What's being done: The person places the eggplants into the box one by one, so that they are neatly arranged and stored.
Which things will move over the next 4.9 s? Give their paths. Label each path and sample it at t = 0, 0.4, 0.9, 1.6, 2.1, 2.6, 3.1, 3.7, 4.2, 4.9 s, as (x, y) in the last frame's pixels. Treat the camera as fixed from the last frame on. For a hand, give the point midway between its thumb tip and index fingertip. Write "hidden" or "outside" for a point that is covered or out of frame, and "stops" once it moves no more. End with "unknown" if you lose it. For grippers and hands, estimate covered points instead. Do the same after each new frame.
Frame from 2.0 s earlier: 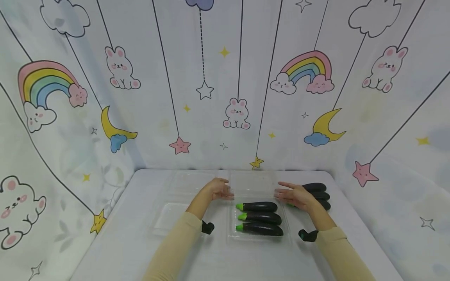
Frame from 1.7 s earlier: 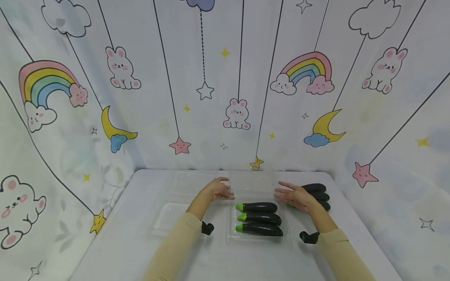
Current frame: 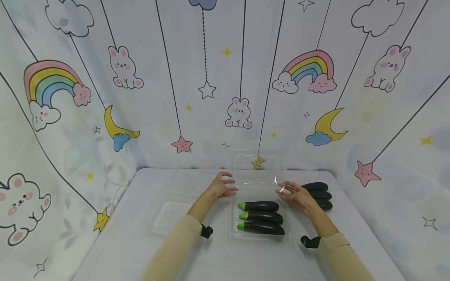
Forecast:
clear plastic clamshell box: (258, 201) (259, 202) (258, 204) (260, 211) (260, 213) (260, 216) stops
left hand: (232, 186) (232, 189) (232, 190) (232, 195) (232, 188) (228, 188) (225, 202) (223, 222) (230, 231) (233, 235)
right hand: (284, 190) (284, 191) (285, 196) (290, 200) (290, 198) (291, 203) (294, 217) (299, 227) (295, 235) (295, 238)

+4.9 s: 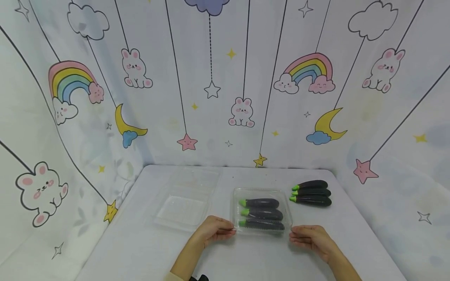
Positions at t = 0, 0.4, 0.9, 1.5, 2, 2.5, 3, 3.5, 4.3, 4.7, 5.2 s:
left hand: (235, 227) (235, 227) (235, 227) (234, 227) (235, 227) (229, 225) (215, 217) (185, 203) (140, 207) (144, 208) (146, 211)
right hand: (294, 231) (294, 231) (295, 231) (293, 231) (294, 230) (296, 229) (301, 219) (311, 207) (320, 201) stops

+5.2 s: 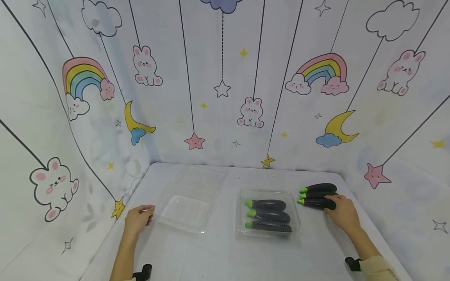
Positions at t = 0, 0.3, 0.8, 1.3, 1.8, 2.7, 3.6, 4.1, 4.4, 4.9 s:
clear plastic clamshell box: (191, 200) (193, 200) (197, 201) (199, 201) stops
dark eggplant with green stem: (318, 203) (318, 203) (317, 204) (318, 198) (308, 187) (270, 173) (227, 184) (211, 187) (206, 190) (201, 197)
left hand: (154, 209) (157, 211) (162, 213) (166, 214) stops
right hand: (329, 204) (329, 205) (328, 206) (328, 202) (317, 191) (277, 177) (234, 187) (219, 191) (213, 193) (208, 200)

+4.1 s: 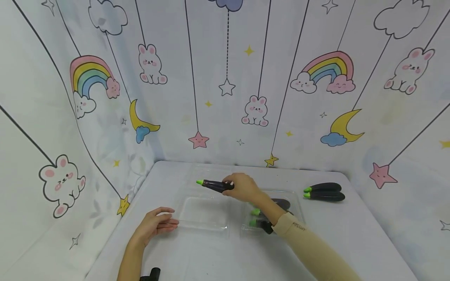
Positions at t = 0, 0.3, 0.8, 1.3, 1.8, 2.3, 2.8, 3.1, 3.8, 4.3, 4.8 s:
dark eggplant with green stem: (216, 186) (210, 188) (205, 196) (207, 200) stops
right hand: (223, 189) (217, 192) (212, 198) (213, 203) (215, 202) (216, 193) (235, 176) (255, 171) (292, 172) (312, 181) (324, 188)

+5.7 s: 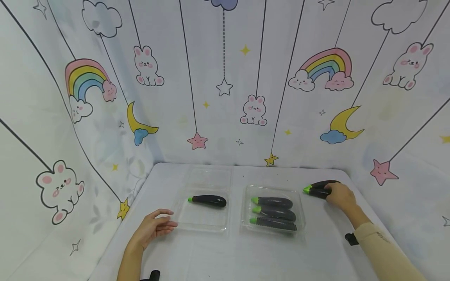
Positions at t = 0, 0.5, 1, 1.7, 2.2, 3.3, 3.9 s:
dark eggplant with green stem: (320, 193) (319, 190) (316, 185) (304, 178) (298, 176) (284, 173) (274, 173)
right hand: (331, 194) (329, 192) (324, 187) (314, 180) (306, 177) (289, 175) (279, 175)

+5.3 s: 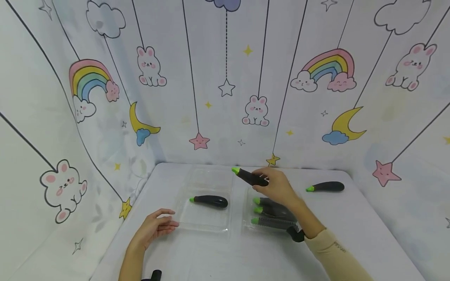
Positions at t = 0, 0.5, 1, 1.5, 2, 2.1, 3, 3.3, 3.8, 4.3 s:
dark eggplant with green stem: (251, 178) (243, 181) (234, 185) (222, 191) (211, 196) (209, 198) (202, 207) (203, 208) stops
right hand: (254, 182) (246, 186) (237, 190) (227, 196) (217, 201) (216, 202) (210, 210) stops

